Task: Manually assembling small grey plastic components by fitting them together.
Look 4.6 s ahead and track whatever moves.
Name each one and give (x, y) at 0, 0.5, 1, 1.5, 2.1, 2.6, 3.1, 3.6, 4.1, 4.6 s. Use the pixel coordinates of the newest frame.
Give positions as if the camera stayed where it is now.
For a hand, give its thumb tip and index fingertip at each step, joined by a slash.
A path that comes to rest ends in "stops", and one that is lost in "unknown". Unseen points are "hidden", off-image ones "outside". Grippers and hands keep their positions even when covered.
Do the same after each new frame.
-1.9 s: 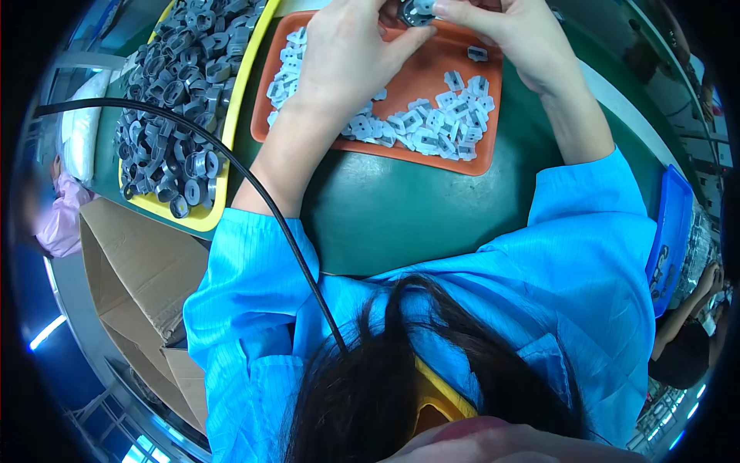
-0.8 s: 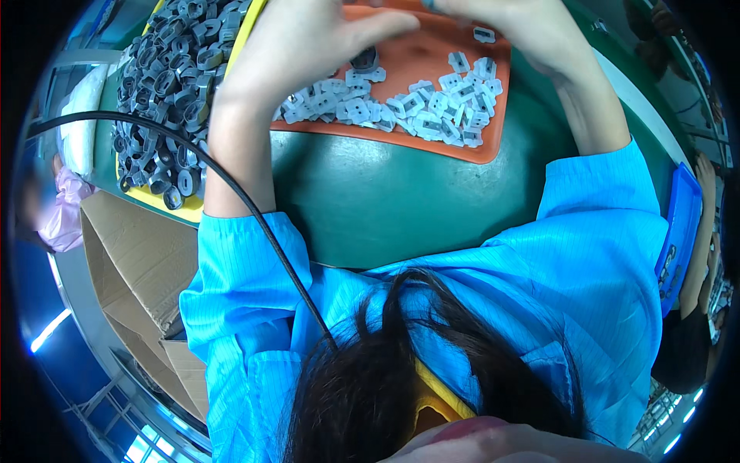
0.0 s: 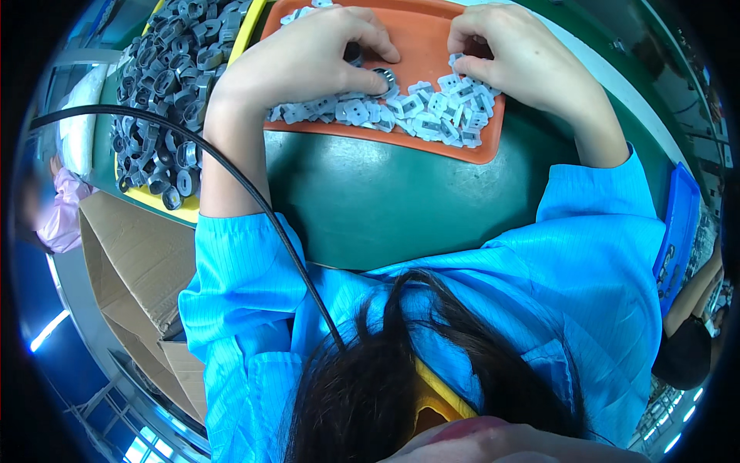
dark grey round housing: (383, 81) (393, 3) (444, 35) (425, 3) (436, 5) (432, 8) hidden hidden hidden hidden
dark grey round housing: hidden hidden hidden hidden hidden hidden (353, 60) (368, 40) (392, 16) (414, 5)
small light grey insert: (457, 64) outside hidden hidden hidden hidden hidden hidden hidden hidden
small light grey insert: hidden (397, 66) (397, 66) (397, 66) (397, 66) (397, 66) (397, 66) (405, 40) (415, 12) (417, 4)
left hand: (365, 80)/(388, 58) (401, 11)/outside (428, 40)/(421, 19) outside outside (432, 24)/outside (339, 50)/(353, 27) (358, 39)/(338, 26) (389, 31)/(386, 5) (414, 26)/outside
right hand: (459, 60)/(464, 53) outside outside outside outside (436, 16)/(432, 4) outside (393, 66)/(423, 60) (411, 12)/(419, 16) outside

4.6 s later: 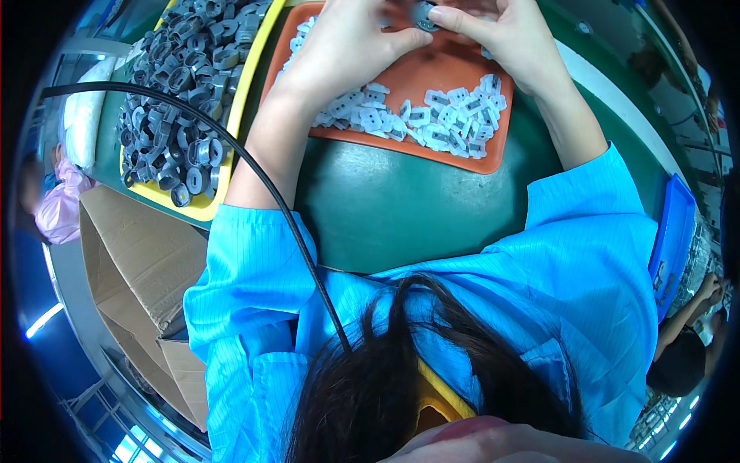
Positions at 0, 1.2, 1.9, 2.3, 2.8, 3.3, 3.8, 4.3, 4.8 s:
dark grey round housing: (424, 15) (437, 26) (450, 22) outside hidden hidden hidden hidden hidden
dark grey round housing: hidden hidden hidden hidden (206, 19) (281, 7) (405, 18) (407, 25) (419, 31)
small light grey insert: (428, 15) (438, 26) hidden hidden hidden hidden hidden hidden hidden
left hand: (424, 36)/(426, 3) (418, 44)/(443, 15) (440, 39)/(449, 4) outside (202, 32)/(208, 7) (381, 16)/(365, 12) (410, 26)/outside (409, 31)/(402, 0) (422, 48)/(423, 15)
right hand: (430, 9)/outside (436, 32)/(428, 25) (456, 24)/(448, 12) outside outside (487, 48)/(477, 37) (424, 3)/(423, 1) (420, 14)/outside (431, 31)/(421, 27)

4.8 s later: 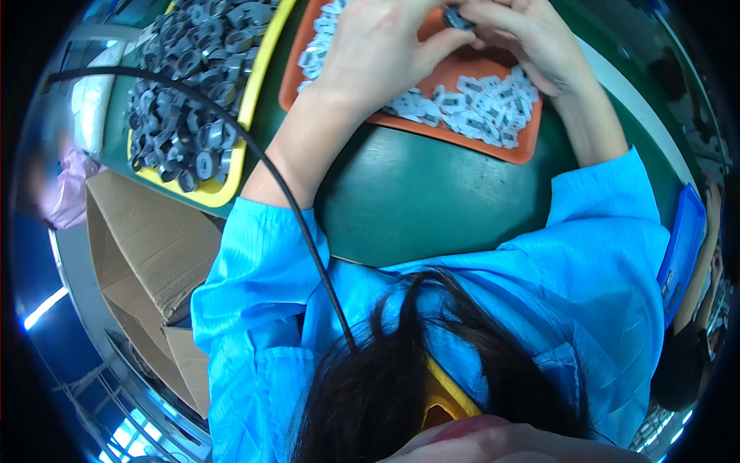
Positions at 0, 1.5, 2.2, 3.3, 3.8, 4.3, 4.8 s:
dark grey round housing: (457, 19) hidden (620, 19) (620, 19) (620, 19) hidden hidden
small light grey insert: (410, 1) (410, 1) (410, 1) outside hidden hidden hidden
left hand: (453, 37)/(457, 4) (229, 6)/(207, 2) outside outside outside (415, 32)/outside (242, 23)/outside
right hand: (462, 21)/(452, 16) outside outside outside outside (422, 14)/(418, 8) outside

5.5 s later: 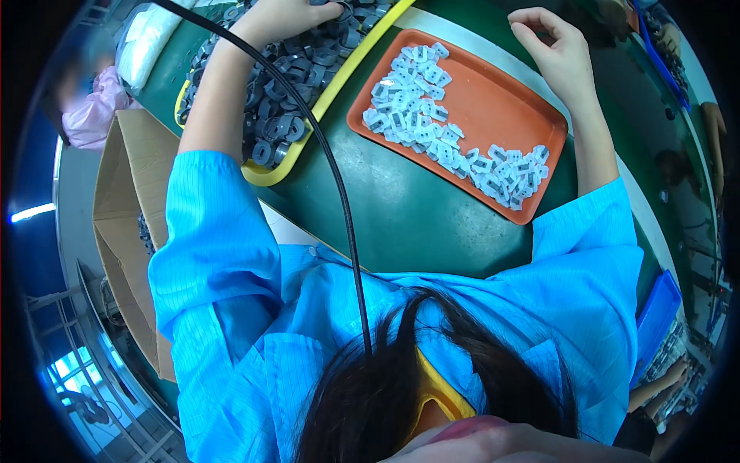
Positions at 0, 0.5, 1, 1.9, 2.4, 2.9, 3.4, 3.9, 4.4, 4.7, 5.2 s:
dark grey round housing: (562, 61) (585, 84) (585, 84) (585, 84) (585, 84) (585, 84) (585, 84) (585, 84) (585, 84) hidden hidden
dark grey round housing: (343, 10) (393, 13) (438, 21) (469, 55) (454, 37) (467, 47) (468, 84) (526, 37) (598, 104) stops
dark grey round housing: hidden hidden hidden hidden hidden hidden hidden hidden hidden (421, 46) (436, 50)
small light grey insert: hidden hidden hidden hidden hidden hidden hidden (457, 73) (468, 58) (475, 48) (454, 38)
left hand: (330, 12)/(326, 5) outside (439, 45)/(432, 14) (471, 74)/(483, 41) (457, 55)/(464, 25) (471, 68)/(483, 35) (469, 108)/(488, 80) (344, 2)/outside outside/(411, 2) (448, 46)/(441, 23) (451, 57)/(454, 30)
right hand: (517, 27)/(514, 21) (443, 67)/(437, 57) (463, 51)/(463, 45) (475, 53)/(468, 51) (464, 44)/(467, 35) (478, 45)/(469, 37) (476, 92)/(470, 81) (527, 37)/(526, 28) (469, 74)/(450, 65) (472, 55)/(477, 56) (460, 45)/(467, 40)

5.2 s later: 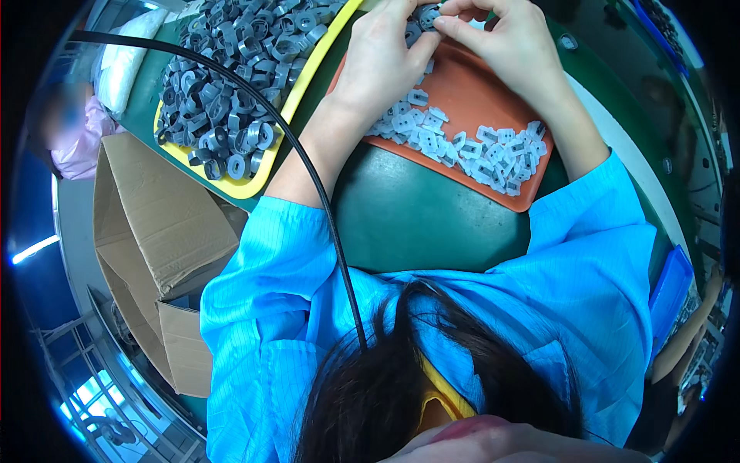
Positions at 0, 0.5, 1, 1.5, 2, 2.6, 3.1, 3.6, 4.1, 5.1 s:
dark grey round housing: (429, 16) (443, 23) (449, 27) hidden hidden (601, 74) stops
dark grey round housing: (412, 30) (412, 29) (421, 28) (424, 22) (426, 17) (438, 18) (449, 30) (498, 18) (543, 12) (543, 12)
dark grey round housing: hidden hidden hidden hidden (400, 30) (416, 30) (424, 42) (411, 27) (382, 9) (439, 22)
small light grey insert: hidden hidden hidden (421, 64) (449, 31) (439, 18) hidden hidden hidden hidden
left hand: (429, 35)/(428, 7) (444, 42)/(433, 12) (423, 41)/(428, 8) (400, 9)/outside (425, 37)/(415, 6) (437, 35)/(430, 7) (433, 44)/(434, 12) (417, 30)/(430, 14) (373, 4)/outside (439, 41)/(428, 9)
right hand: (437, 22)/(444, 15) (444, 22)/(438, 21) (447, 28)/(444, 20) (472, 13)/(473, 7) (450, 30)/(452, 34) (441, 21)/(442, 19) (445, 32)/(442, 29) (485, 14)/(479, 4) (437, 82)/(423, 76) (439, 25)/(446, 25)

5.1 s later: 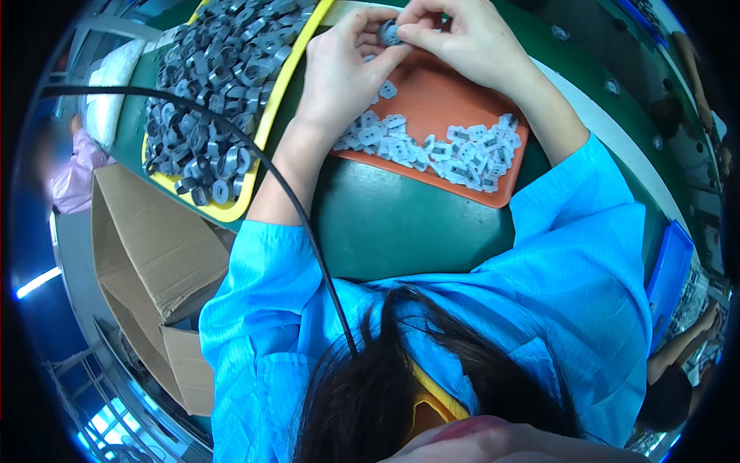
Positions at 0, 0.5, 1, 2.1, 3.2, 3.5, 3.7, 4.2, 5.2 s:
dark grey round housing: (392, 32) (410, 39) (402, 56) hidden (551, 48) (551, 48) (551, 48) (551, 48) hidden
small light grey insert: hidden hidden hidden (381, 94) (398, 18) hidden hidden hidden hidden
left hand: (401, 49)/(386, 17) (403, 56)/(394, 17) (403, 76)/(411, 37) (247, 1)/(246, 1) (394, 41)/(387, 13) (400, 47)/(383, 11) (397, 48)/(381, 15) (399, 43)/(386, 13) (370, 28)/(359, 4)
right hand: (397, 33)/(405, 31) (385, 35)/(382, 38) (405, 61)/(400, 49) (421, 24)/(418, 16) (405, 23)/(407, 22) (405, 25)/(414, 23) (399, 29)/(410, 26) (394, 25)/(395, 11) (470, 0)/(475, 0)

